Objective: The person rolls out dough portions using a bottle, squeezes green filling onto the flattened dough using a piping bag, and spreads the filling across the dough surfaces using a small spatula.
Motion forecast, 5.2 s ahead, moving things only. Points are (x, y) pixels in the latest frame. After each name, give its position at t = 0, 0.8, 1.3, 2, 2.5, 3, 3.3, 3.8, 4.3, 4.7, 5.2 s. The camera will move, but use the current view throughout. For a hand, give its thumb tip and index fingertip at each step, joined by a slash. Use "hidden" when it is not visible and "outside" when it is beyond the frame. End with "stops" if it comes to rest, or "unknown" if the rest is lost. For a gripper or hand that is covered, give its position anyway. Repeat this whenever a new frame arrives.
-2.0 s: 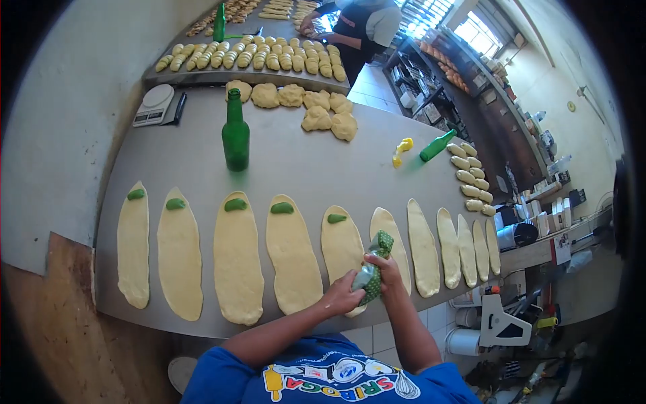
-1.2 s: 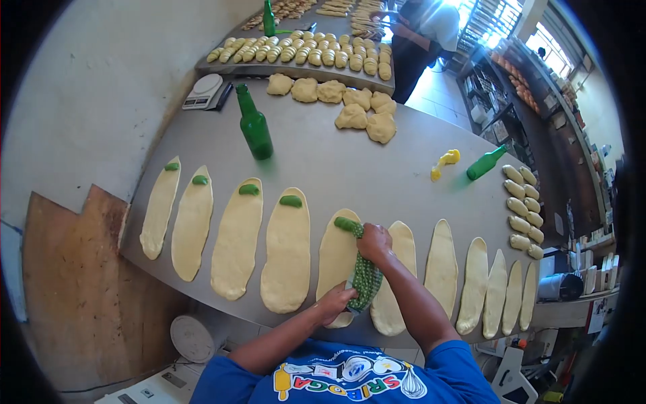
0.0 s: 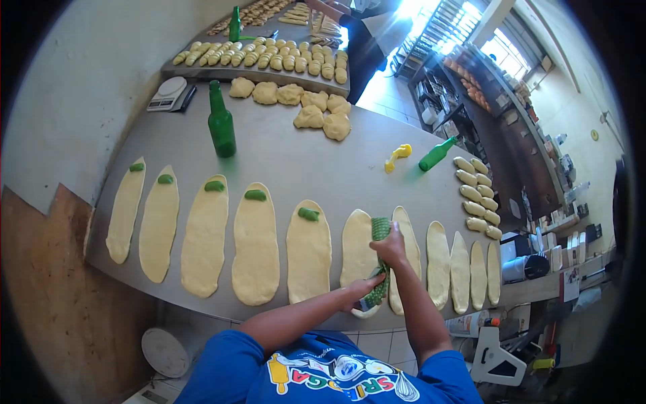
green patterned piping bag: (380, 268) (386, 263) (406, 261) (434, 268) (438, 267) (461, 281) (460, 277) (476, 279) (478, 280) (486, 280) (494, 276)
left hand: (381, 276)/(382, 292) (392, 268)/(393, 279) (409, 263)/(409, 271) (433, 266)/(431, 276) (440, 266)/(437, 274) (457, 284)/(454, 292) (460, 278)/(458, 285) (475, 282)/(472, 288) (481, 281)/(478, 287) (486, 284)/(484, 290) (496, 276)/(493, 282)
right hand: (374, 243)/(385, 229) (385, 237)/(390, 229) (409, 233)/(415, 228) (441, 247)/(443, 245) (448, 246)/(450, 245) (468, 260)/(471, 258) (464, 253)/(464, 251) (481, 258)/(482, 256) (476, 260)/(477, 259) (486, 263)/(486, 263) (495, 260)/(495, 261)

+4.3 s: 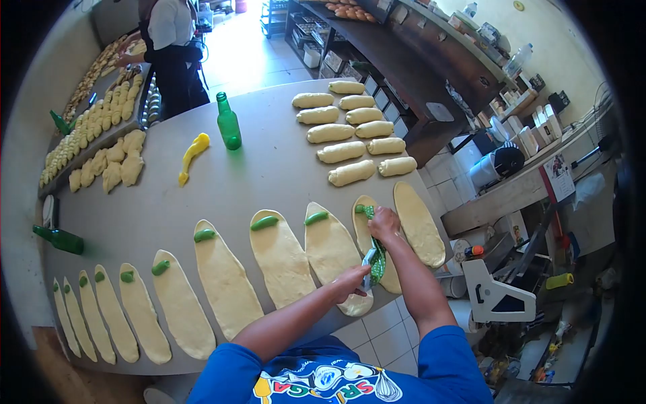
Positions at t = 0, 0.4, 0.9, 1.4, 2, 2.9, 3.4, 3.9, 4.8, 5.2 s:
green patterned piping bag: (376, 258) (388, 255) (410, 241) (414, 238) (416, 240) hidden hidden hidden (245, 166) (245, 166)
small yellow spatula: hidden hidden hidden hidden hidden hidden hidden hidden outside (363, 385)
left hand: (370, 268)/(375, 274) (383, 269)/(386, 274) (406, 243)/(408, 251) (410, 234)/(412, 243) (409, 240)/(411, 248) (172, 302)/(162, 288) unknown
right hand: (375, 221)/(377, 219) (391, 221)/(394, 220) (413, 206)/(415, 205) (415, 202)/(419, 205) (415, 207)/(417, 208) (272, 171)/(270, 168) unknown

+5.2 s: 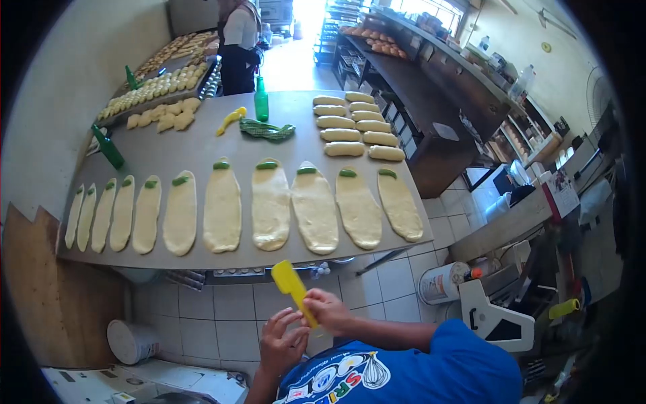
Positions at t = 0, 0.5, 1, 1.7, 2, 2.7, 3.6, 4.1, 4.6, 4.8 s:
small yellow spatula: (294, 288) (408, 172) (394, 175) (394, 168) (407, 195) (421, 218) (410, 184) (424, 230) (358, 168) (352, 172)
left hand: (301, 330)/(301, 326) (387, 265)/(388, 257) (388, 265)/(387, 257) (394, 257)/(392, 248) (391, 261)/(388, 253) (391, 265)/(388, 258) (386, 269)/(383, 260) (371, 278)/(368, 270) (335, 278)/(331, 268) (324, 298)/(318, 289)
right hand: (305, 302)/(301, 301) (421, 182)/(419, 180) (408, 175)/(406, 175) (408, 169)/(405, 169) (421, 191)/(418, 193) (432, 216)/(430, 216) (425, 189)/(423, 188) (437, 235)/(433, 234) (375, 171)/(372, 170) (368, 171)/(365, 170)

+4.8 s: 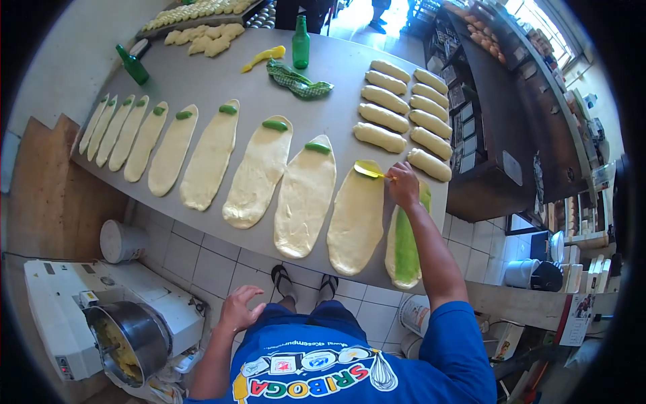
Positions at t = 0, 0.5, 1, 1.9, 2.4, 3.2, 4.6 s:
small yellow spatula: (373, 173) (372, 211) (354, 260) (342, 271) (324, 143) (315, 152) (311, 191)
left hand: (261, 306)/(261, 294) (250, 289)/(250, 276) (249, 298)/(249, 286) (225, 285)/(226, 273) (197, 293)/(196, 282) (205, 288)/(204, 276) (173, 258)/(175, 247)
right hand: (395, 181)/(390, 178) (396, 223)/(392, 221) (377, 254)/(376, 256) (363, 283)/(357, 279) (346, 151)/(341, 148) (336, 161)/(332, 159) (330, 204)/(326, 203)

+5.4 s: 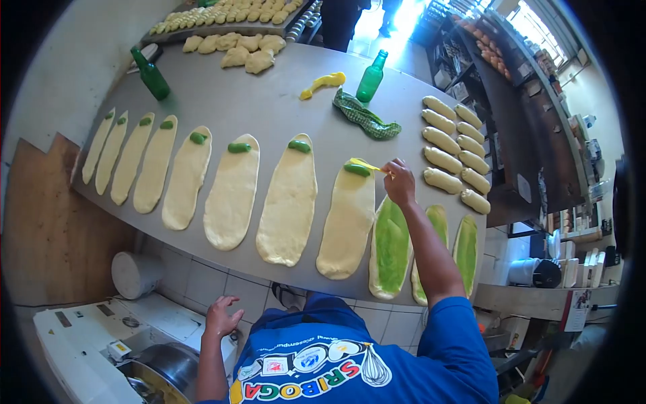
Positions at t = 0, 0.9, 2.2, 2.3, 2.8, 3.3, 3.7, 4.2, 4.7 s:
small yellow spatula: (369, 166) (360, 168) (311, 152) (310, 139) (289, 241) (289, 158) (296, 199) (297, 203) (272, 244)
left hand: (241, 314)/(238, 302) (253, 301)/(249, 288) (199, 295)/(198, 282) (197, 297)/(195, 285) (199, 285)/(197, 274) unknown
right hand: (390, 177)/(386, 174) (381, 182)/(374, 179) (336, 167)/(329, 161) (332, 151)/(325, 147) (316, 234)/(310, 235) (315, 160)/(307, 159) (324, 198)/(316, 196) (320, 208)/(314, 209) (289, 261)/(280, 251)

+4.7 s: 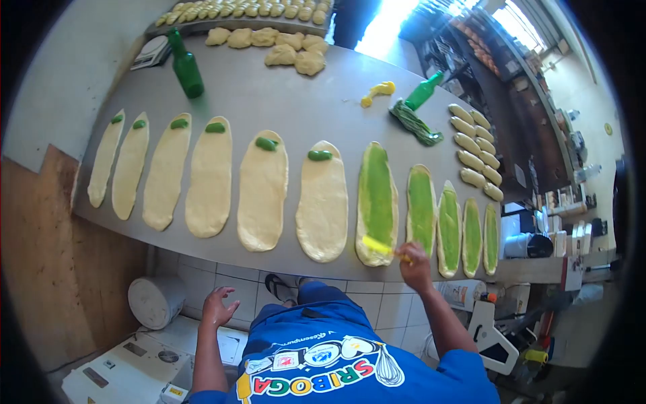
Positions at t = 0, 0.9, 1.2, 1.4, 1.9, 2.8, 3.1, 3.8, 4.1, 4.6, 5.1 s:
small yellow spatula: (383, 247) (338, 211) (334, 153) (322, 175) (341, 157) (323, 180) (334, 237) (363, 172) (363, 182) (365, 172) (359, 164)
left hand: (236, 305)/(233, 293) (245, 308)/(238, 297) (245, 300)/(239, 288) (244, 306)/(238, 294) (229, 313)/(224, 301) (205, 314)/(201, 303) (212, 330)/(207, 321) (221, 317)/(216, 307) (229, 314)/(225, 303) (224, 306)/(220, 295) (223, 308)/(219, 298)
right hand: (401, 259)/(394, 253) (362, 201)/(356, 202) (358, 159)/(351, 157) (349, 174)/(342, 174) (362, 166)/(358, 164) (348, 189)/(342, 187) (359, 234)/(355, 234) (377, 182)/(376, 182) (376, 202)/(375, 201) (369, 188)/(369, 185) (362, 181)/(362, 180)

